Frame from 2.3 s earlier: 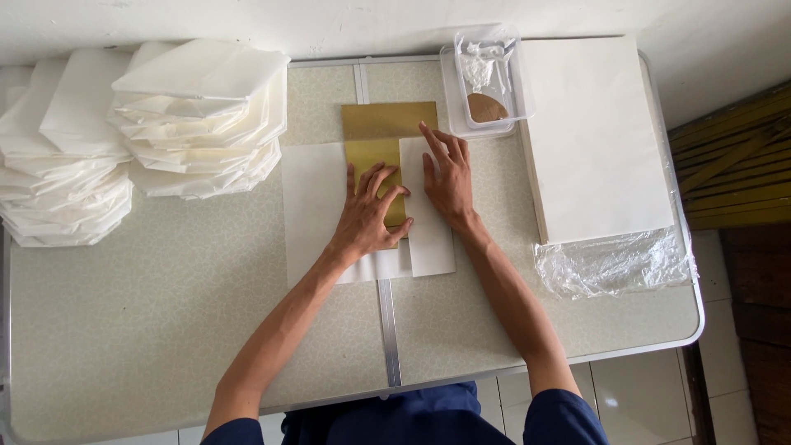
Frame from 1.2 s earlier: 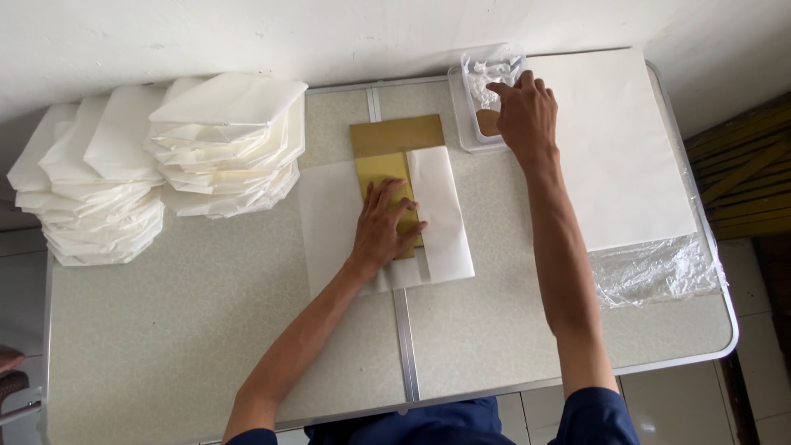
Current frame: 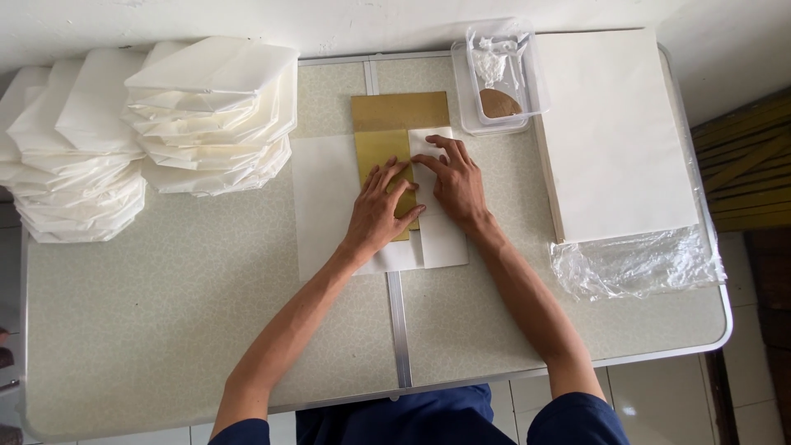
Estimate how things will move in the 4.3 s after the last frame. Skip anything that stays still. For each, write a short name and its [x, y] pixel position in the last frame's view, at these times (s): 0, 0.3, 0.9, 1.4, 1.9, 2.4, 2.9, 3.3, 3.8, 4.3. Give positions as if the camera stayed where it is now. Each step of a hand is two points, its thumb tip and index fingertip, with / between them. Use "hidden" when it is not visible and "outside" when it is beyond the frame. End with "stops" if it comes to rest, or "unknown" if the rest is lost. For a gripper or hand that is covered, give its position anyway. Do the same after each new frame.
right hand: [444, 160]/[417, 160] [445, 159]/[419, 162] [445, 160]/[417, 161] [445, 160]/[422, 165] [441, 163]/[416, 163] [439, 163]/[415, 164] [450, 159]/[426, 151] [450, 162]/[415, 147] [467, 151]/[449, 133] [521, 96]/[492, 72]

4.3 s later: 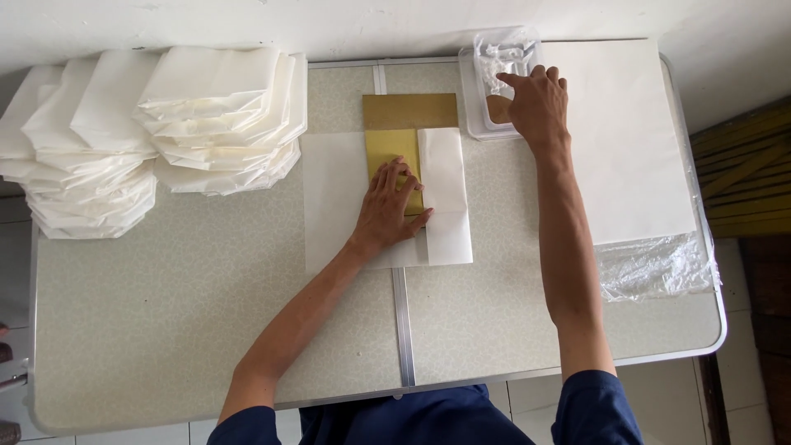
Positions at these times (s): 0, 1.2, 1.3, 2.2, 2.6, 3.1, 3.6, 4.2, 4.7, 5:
right hand: [529, 97]/[501, 72] [450, 165]/[426, 166] [451, 165]/[426, 166] [453, 163]/[426, 171] [456, 160]/[426, 167] [455, 160]/[426, 171] [462, 161]/[420, 171] [462, 164]/[423, 165] [462, 168]/[426, 180] [464, 167]/[423, 170]

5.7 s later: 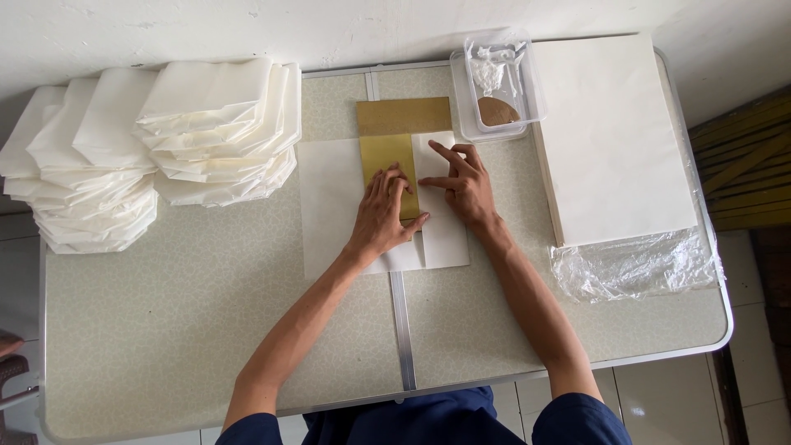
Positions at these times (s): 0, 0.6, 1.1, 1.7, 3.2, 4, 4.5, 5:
right hand: [455, 167]/[423, 184] [449, 166]/[425, 165] [447, 171]/[425, 167] [498, 102]/[477, 95] [446, 176]/[423, 184] [449, 177]/[420, 184] [452, 179]/[417, 178] [453, 176]/[423, 185]

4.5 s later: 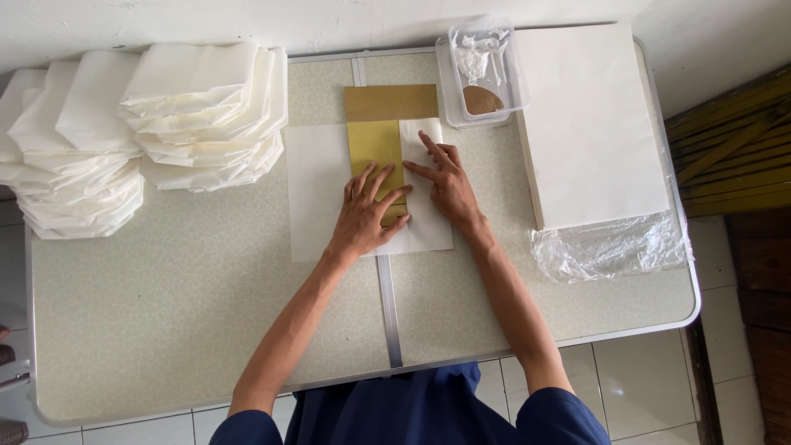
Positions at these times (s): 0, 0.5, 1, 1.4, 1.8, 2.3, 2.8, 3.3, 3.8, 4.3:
right hand: [438, 166]/[403, 166] [439, 163]/[409, 173] [440, 167]/[406, 176] [444, 170]/[408, 178] [444, 164]/[419, 141] [434, 177]/[412, 144] [439, 177]/[425, 140] [425, 180]/[415, 144] [440, 157]/[429, 147] [499, 76]/[487, 48]

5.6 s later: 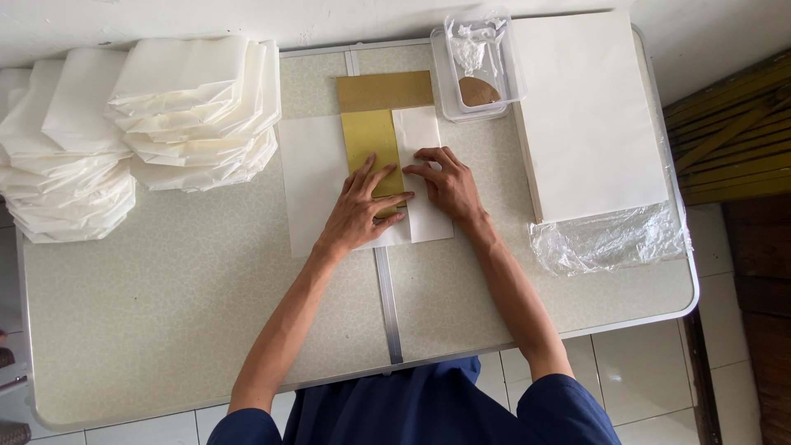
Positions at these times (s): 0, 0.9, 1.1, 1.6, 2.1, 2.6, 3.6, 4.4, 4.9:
left hand: [405, 216]/[411, 198] [406, 216]/[407, 189] [409, 216]/[409, 171] [417, 216]/[395, 165] [411, 214]/[408, 172] [437, 242]/[437, 209] [430, 229]/[424, 199] [444, 211]/[424, 198] [444, 200]/[413, 196]
right hand: [427, 164]/[408, 172] [431, 163]/[421, 134] [414, 171]/[403, 139] [442, 160]/[458, 115] [426, 162]/[427, 128] [423, 164]/[434, 124] [429, 166]/[398, 175] [439, 164]/[401, 159] [441, 161]/[448, 115]

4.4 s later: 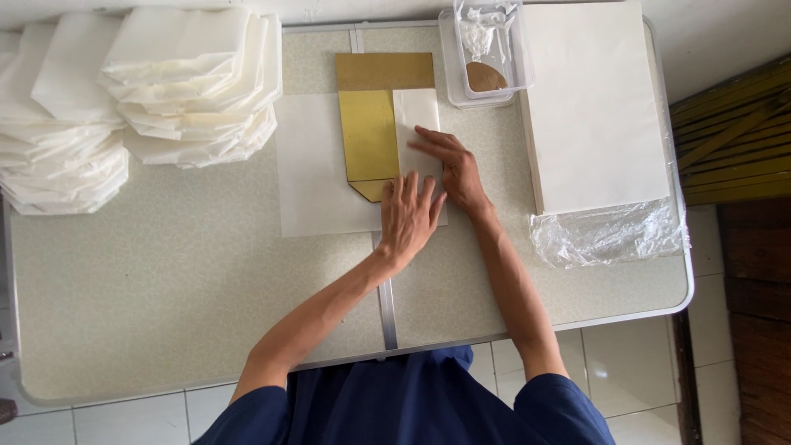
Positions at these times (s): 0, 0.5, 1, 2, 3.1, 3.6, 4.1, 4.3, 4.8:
left hand: [448, 198]/[428, 185] [448, 188]/[417, 183] [445, 203]/[417, 159] [429, 242]/[418, 195] stops
right hand: [446, 150]/[408, 144] [447, 147]/[457, 100] [435, 157]/[473, 99] [442, 162]/[401, 176] [500, 63]/[490, 49] [503, 65]/[477, 41] [430, 161]/[406, 157] [433, 159]/[409, 172] [435, 159]/[410, 177]

